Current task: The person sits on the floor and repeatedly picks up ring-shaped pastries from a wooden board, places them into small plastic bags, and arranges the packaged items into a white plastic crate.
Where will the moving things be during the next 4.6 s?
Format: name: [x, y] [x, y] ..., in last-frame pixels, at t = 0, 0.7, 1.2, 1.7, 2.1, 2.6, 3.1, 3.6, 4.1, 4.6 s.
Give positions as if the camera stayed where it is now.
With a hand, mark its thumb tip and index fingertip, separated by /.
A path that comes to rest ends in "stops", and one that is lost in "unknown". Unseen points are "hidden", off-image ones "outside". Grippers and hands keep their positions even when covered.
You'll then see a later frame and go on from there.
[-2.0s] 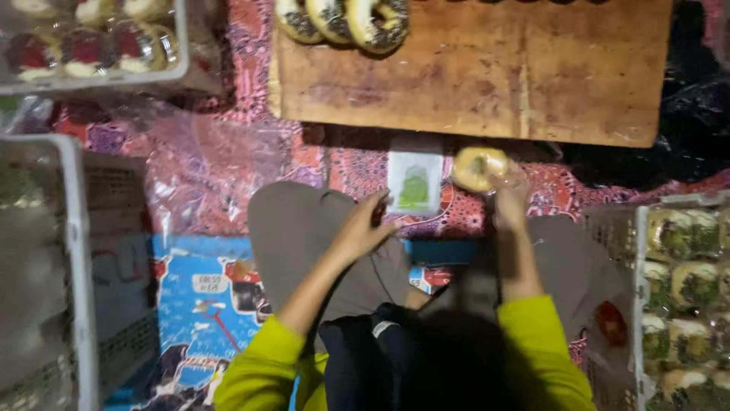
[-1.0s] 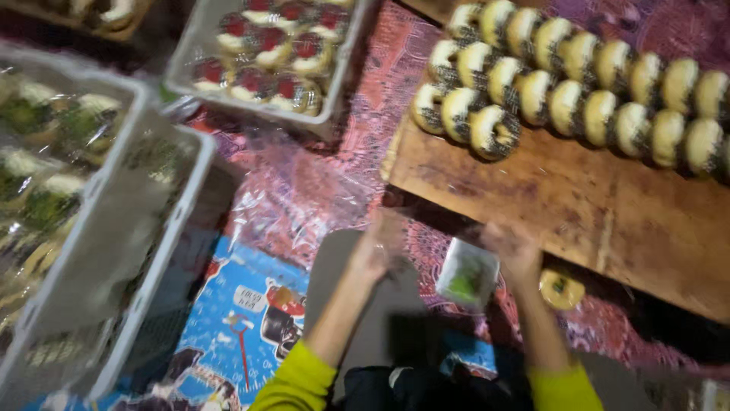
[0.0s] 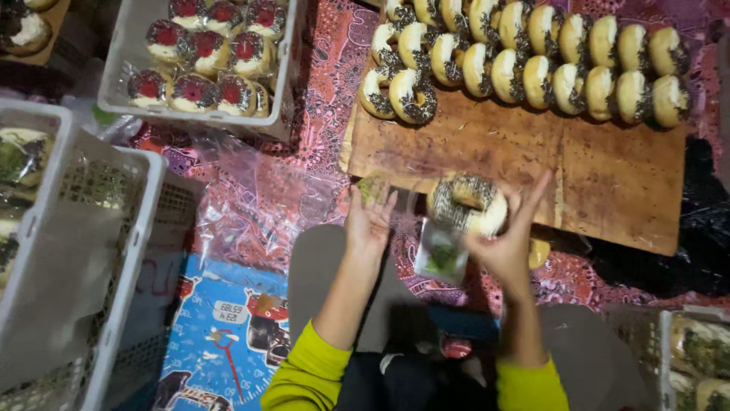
bagged ring pastry: [536, 253] [536, 253] [536, 253] [536, 253] [536, 253] [536, 253] [575, 289] outside outside outside
ring pastry with chocolate sprinkles: [468, 208] [453, 237] [503, 346] [442, 351] [346, 263] [480, 258] [495, 276] outside outside hidden
small clear plastic bag with green print: [372, 196] [441, 221] [489, 327] [435, 346] [346, 266] [470, 258] [478, 272] outside outside hidden
left hand: [355, 188]/[376, 181] [441, 225]/[442, 212] [480, 306]/[481, 304] [406, 307]/[436, 294] [319, 282]/[317, 281] [444, 259]/[440, 248] [476, 268]/[470, 255] outside [636, 375]/[646, 343] [577, 361]/[588, 322]
right hand: [457, 227]/[544, 171] [478, 258]/[507, 229] [520, 288]/[525, 274] [436, 324]/[426, 306] [372, 270]/[371, 268] [477, 262]/[484, 257] [505, 306]/[516, 274] outside outside/[708, 394] [714, 334]/[726, 336]

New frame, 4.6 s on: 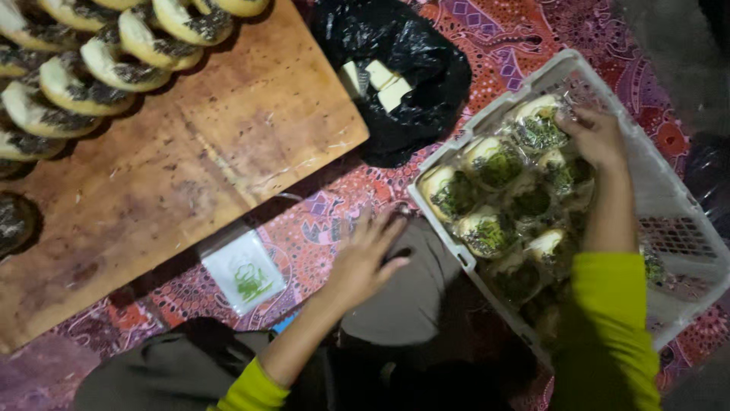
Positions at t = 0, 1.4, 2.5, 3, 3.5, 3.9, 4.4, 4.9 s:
ring pastry with chocolate sprinkles: [11, 223] [11, 223] [86, 296] [123, 281] [90, 409] outside outside [70, 383]
small clear plastic bag with green print: hidden [67, 301] outside [63, 314] outside outside outside [65, 393]
left hand: [403, 265]/[396, 220] [95, 287]/[108, 276] [87, 263]/[108, 245] [149, 243]/[179, 227] [165, 308]/[187, 289] [139, 353]/[161, 336] outside/[116, 361] [130, 378]/[127, 376]
right hand: [557, 123]/[577, 112] [18, 183]/[24, 121] [147, 298]/[114, 223] [159, 298]/[123, 242] [174, 320]/[146, 309] [191, 338]/[167, 328] [236, 362]/[222, 343] [168, 327]/[172, 322]

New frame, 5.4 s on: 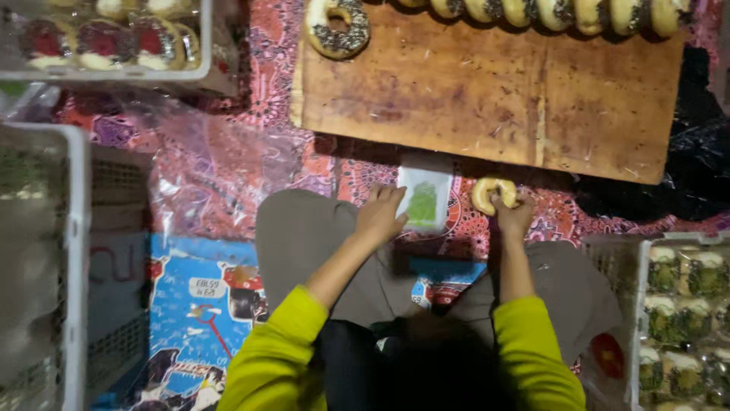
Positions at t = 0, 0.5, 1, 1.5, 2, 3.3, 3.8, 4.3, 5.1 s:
ring pastry with chocolate sprinkles: [338, 26] [338, 26] [338, 26] [413, 59] [417, 100] [445, 295] [412, 256] [357, 241] [504, 193]
small clear plastic bag with green print: [423, 199] [424, 214] [285, 178] [278, 166] [321, 125] [442, 289] [411, 259] [355, 245] [504, 193]
small clear plastic bag with green print: hidden hidden hidden hidden hidden [432, 214] [432, 214] [432, 214] [449, 197]
left hand: [404, 223]/[400, 188] [407, 218]/[405, 168] [264, 166]/[282, 155] [268, 164]/[277, 150] [297, 126]/[315, 115] [441, 294]/[448, 283] [387, 233]/[394, 226] [334, 260]/[330, 245] [404, 183]/[383, 153]
right hand: [494, 198]/[509, 191] [410, 191]/[412, 180] [340, 74]/[400, 5] [397, 112]/[478, 41] [418, 138]/[499, 40] [537, 223]/[544, 193] [423, 249]/[432, 229] [377, 231]/[379, 223] [409, 200]/[411, 201]

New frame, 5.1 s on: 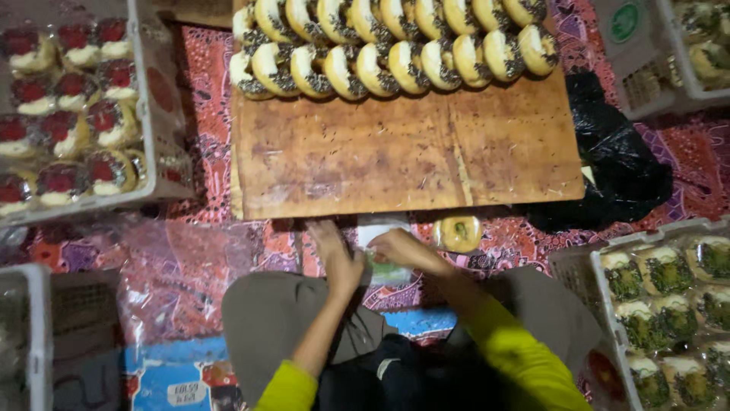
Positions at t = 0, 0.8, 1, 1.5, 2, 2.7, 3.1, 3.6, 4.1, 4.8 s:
ring pastry with chocolate sprinkles: [459, 240] [459, 240] [459, 240] [459, 240] [459, 240] [459, 240] [459, 240] [449, 245] [493, 403] [632, 338]
ring pastry with chocolate sprinkles: [459, 231] [459, 231] [459, 231] [459, 231] [459, 231] [459, 231] [459, 231] [449, 241] [484, 398] [627, 332]
ring pastry with chocolate sprinkles: [537, 50] [551, 128] [548, 143] [427, 249] [422, 282] [422, 397] [289, 301] [457, 238] [479, 394] [633, 329]
small clear plastic bag with green print: [459, 240] [459, 240] [459, 240] [459, 240] [459, 240] [459, 240] [459, 240] [449, 245] [493, 403] [632, 338]
small clear plastic bag with green print: [459, 231] [459, 231] [459, 231] [459, 231] [459, 231] [459, 231] [459, 231] [449, 241] [484, 398] [627, 332]
small clear plastic bag with green print: [386, 258] [339, 233] [373, 227] [373, 279] [413, 356] outside [324, 349] [478, 249] outside [694, 344]
left hand: [362, 245]/[335, 222] [307, 239]/[320, 228] [342, 221]/[360, 209] [385, 230]/[391, 218] [400, 262]/[407, 248] [404, 383]/[438, 374] [260, 355]/[258, 350] [426, 243]/[425, 233] [456, 352]/[471, 365] [456, 342]/[467, 343]
right hand: [374, 258]/[377, 258] [555, 159]/[612, 112] [523, 162]/[609, 129] [414, 278]/[501, 210] [438, 258]/[435, 246] [422, 402]/[413, 372] [324, 334]/[324, 324] [454, 242]/[457, 234] outside/[523, 386] [649, 343]/[662, 327]

